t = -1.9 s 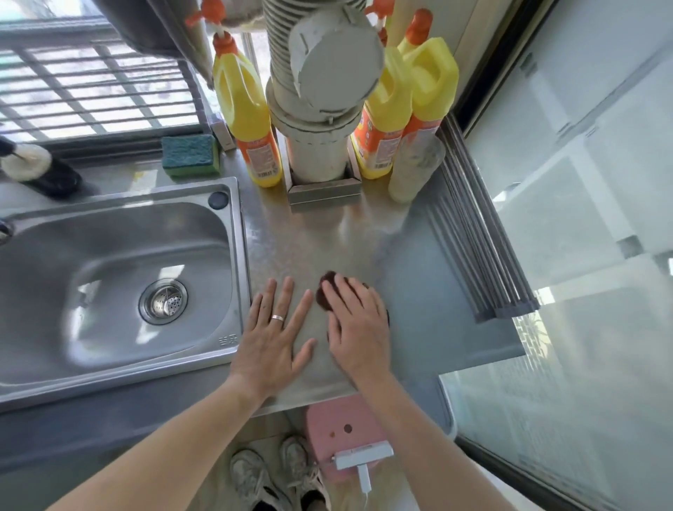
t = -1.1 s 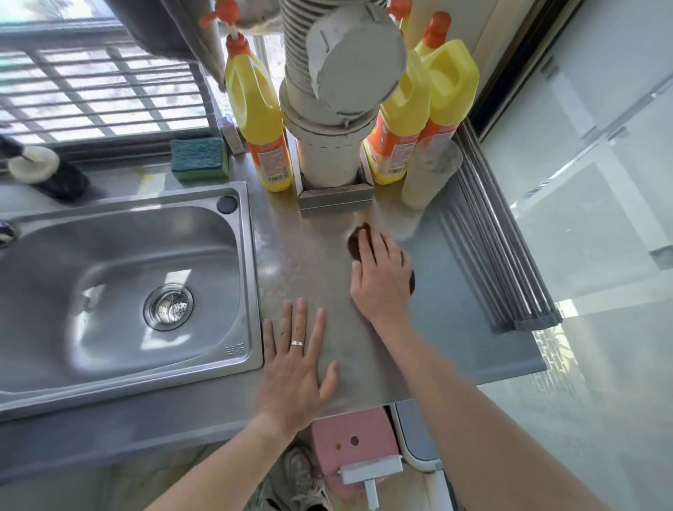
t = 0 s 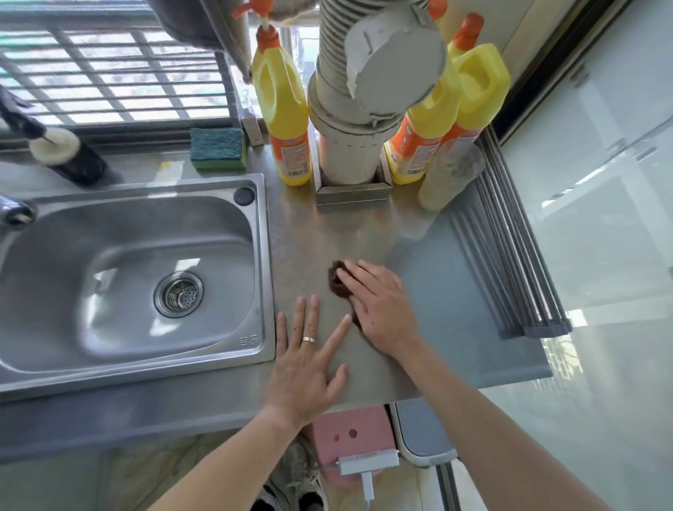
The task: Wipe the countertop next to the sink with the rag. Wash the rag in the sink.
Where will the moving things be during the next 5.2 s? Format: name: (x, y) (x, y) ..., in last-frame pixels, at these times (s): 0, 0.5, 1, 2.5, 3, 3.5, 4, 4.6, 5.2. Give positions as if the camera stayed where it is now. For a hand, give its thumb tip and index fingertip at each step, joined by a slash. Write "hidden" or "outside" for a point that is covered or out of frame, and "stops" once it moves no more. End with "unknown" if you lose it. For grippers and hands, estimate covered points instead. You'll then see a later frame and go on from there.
dark brown rag: (341, 280) (403, 311) (259, 360) (105, 268) (105, 273) (98, 281) (110, 271) (110, 267) (117, 257)
chrome tap handle with brass stem: hidden hidden outside outside (4, 209) stops
left hand: (343, 363)/(342, 316) (342, 362)/(342, 317) (194, 468)/(214, 443) (34, 206)/(26, 207) (79, 249)/(122, 267) (67, 264)/(85, 269) (90, 242)/(115, 246) (102, 247)/(113, 240) (104, 239)/(116, 247)
right hand: (355, 298)/(344, 272) (408, 332)/(412, 302) (265, 331)/(250, 322) (94, 219)/(99, 249) (108, 239)/(97, 246) (94, 258)/(106, 261) (112, 232)/(98, 254) (98, 238)/(118, 253) (100, 238)/(108, 246)

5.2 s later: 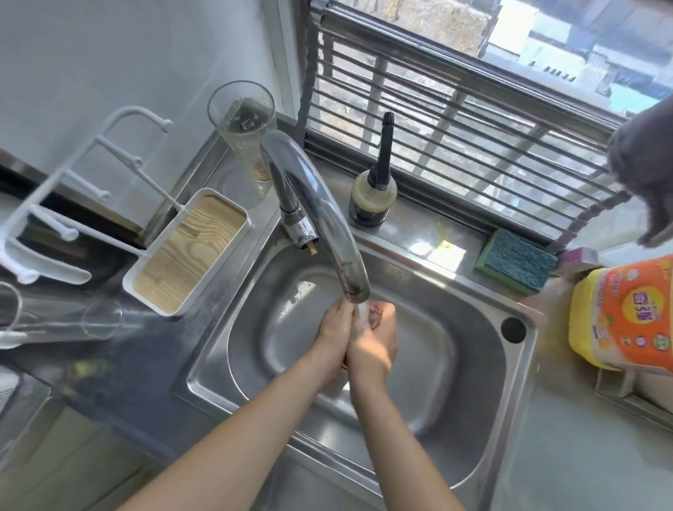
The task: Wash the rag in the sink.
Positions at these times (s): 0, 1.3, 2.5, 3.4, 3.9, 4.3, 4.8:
dark brown rag: (363, 325) (328, 327) (340, 341) (350, 334) (352, 337) (342, 343) (359, 339)
left hand: (355, 292)/(364, 310) (340, 299)/(345, 315) (347, 311)/(353, 325) (364, 305)/(359, 325) (358, 314)/(349, 316) (349, 297)/(360, 321) (359, 305)/(366, 326)
right hand: (359, 299)/(362, 310) (344, 305)/(335, 327) (349, 303)/(350, 323) (366, 304)/(352, 320) (358, 303)/(358, 310) (372, 307)/(365, 335) (384, 292)/(369, 305)

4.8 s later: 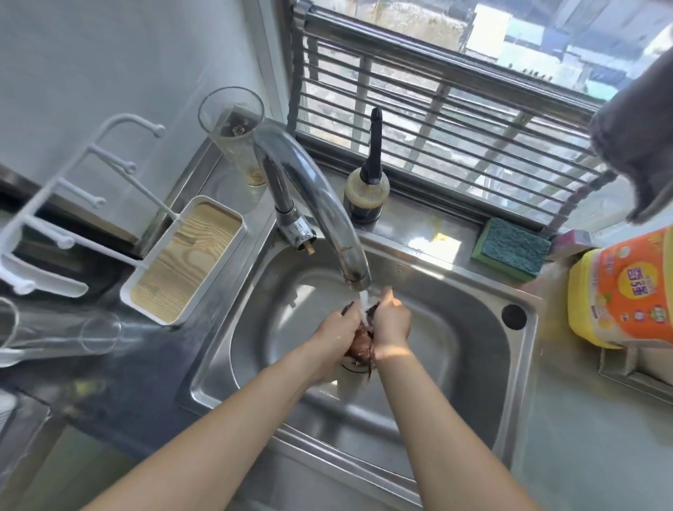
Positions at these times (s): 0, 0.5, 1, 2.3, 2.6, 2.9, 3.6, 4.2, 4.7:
dark brown rag: (362, 337) (355, 329) (341, 328) (349, 334) (353, 334) (342, 333) (342, 334) (354, 334) (345, 337)
left hand: (359, 302)/(368, 323) (354, 307)/(369, 327) (336, 288)/(345, 307) (360, 296)/(373, 318) (364, 310)/(362, 331) (332, 301)/(341, 314) (351, 302)/(356, 315) (344, 316)/(337, 323) (359, 310)/(358, 320)
right hand: (383, 289)/(369, 303) (361, 308)/(361, 322) (348, 310)/(349, 325) (359, 308)/(364, 315) (378, 293)/(357, 307) (359, 299)/(350, 318) (357, 298)/(342, 311) (382, 316)/(377, 322) (374, 299)/(365, 316)

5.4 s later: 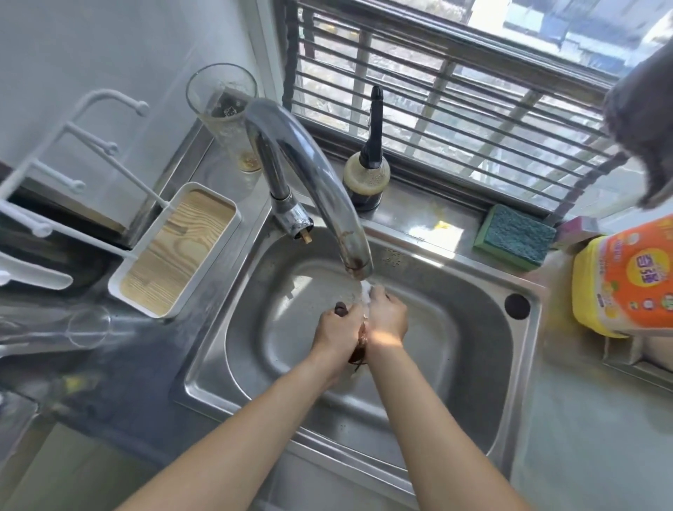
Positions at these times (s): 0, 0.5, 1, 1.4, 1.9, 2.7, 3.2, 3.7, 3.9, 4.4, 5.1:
dark brown rag: (357, 339) (337, 327) (331, 325) (356, 328) (343, 315) (363, 316) (356, 328) (354, 322) (340, 328) (337, 334) (349, 332)
left hand: (364, 310)/(364, 325) (343, 283)/(348, 301) (342, 285)/(347, 300) (355, 311)/(351, 319) (357, 307)/(345, 305) (348, 296)/(348, 311) (362, 303)/(365, 320) (350, 280)/(373, 308) (349, 297)/(356, 309) (345, 290)/(355, 313) (355, 300)/(362, 322)
right hand: (376, 287)/(363, 303) (353, 296)/(344, 304) (347, 296)/(339, 308) (400, 284)/(392, 310) (380, 297)/(372, 304) (395, 291)/(388, 291) (374, 291)/(362, 302) (364, 282)/(366, 302) (357, 293)/(356, 314) (357, 301)/(351, 318) (368, 283)/(362, 307)

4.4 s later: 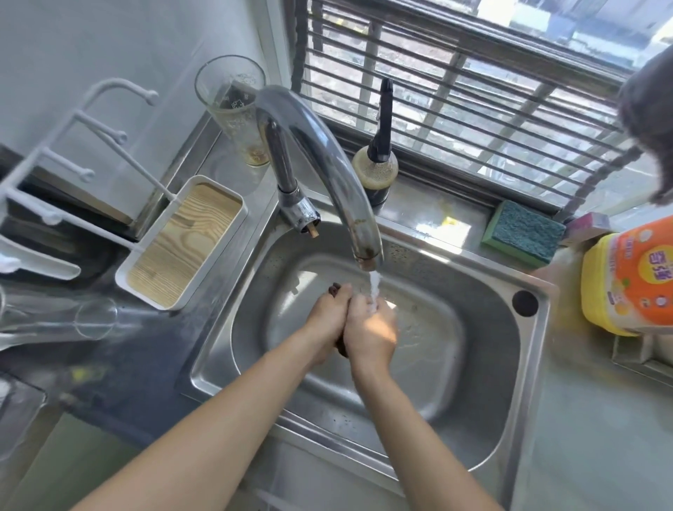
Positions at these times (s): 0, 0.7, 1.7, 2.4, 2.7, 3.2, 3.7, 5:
dark brown rag: (343, 329) (355, 326) (348, 308) (363, 322) (350, 311) (359, 331) (347, 311) (345, 326)
left hand: (351, 285)/(362, 308) (361, 295)/(368, 317) (331, 270)/(337, 298) (365, 303)/(366, 321) (338, 294)/(352, 306) (364, 312)/(363, 328) (362, 280)/(366, 300) (361, 285)/(365, 307)
right hand: (363, 295)/(358, 312) (375, 277)/(369, 302) (376, 295)/(371, 317) (393, 278)/(378, 295) (373, 295)/(377, 293) (392, 278)/(374, 292) (372, 287)/(357, 299) (369, 295)/(351, 305)

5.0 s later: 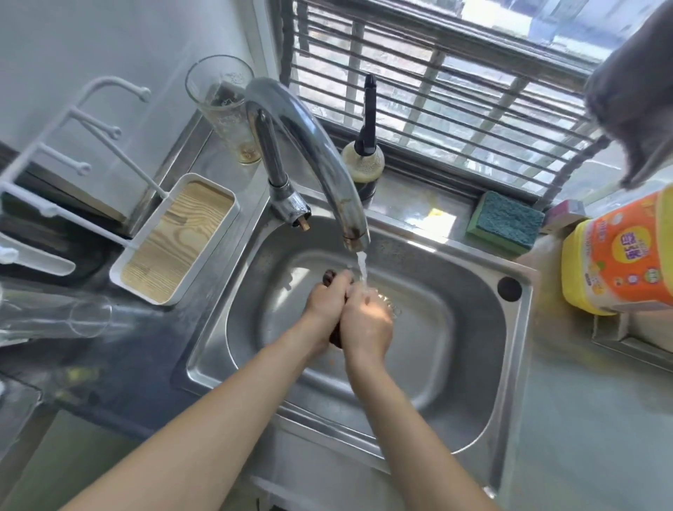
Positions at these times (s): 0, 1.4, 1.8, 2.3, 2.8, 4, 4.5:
dark brown rag: (338, 316) (353, 326) (348, 312) (347, 310) (348, 309) (338, 297) (342, 297)
left hand: (352, 276)/(356, 298) (335, 281)/(343, 272) (336, 282)/(352, 282) (301, 204)/(322, 219) (295, 207)/(321, 225) (342, 303)/(336, 288) (335, 326)/(335, 318)
right hand: (360, 286)/(343, 297) (357, 291)/(348, 305) (352, 284)/(352, 295) (351, 280)/(341, 291) (338, 299)/(346, 286) (352, 308)/(351, 287) (366, 308)/(351, 286)

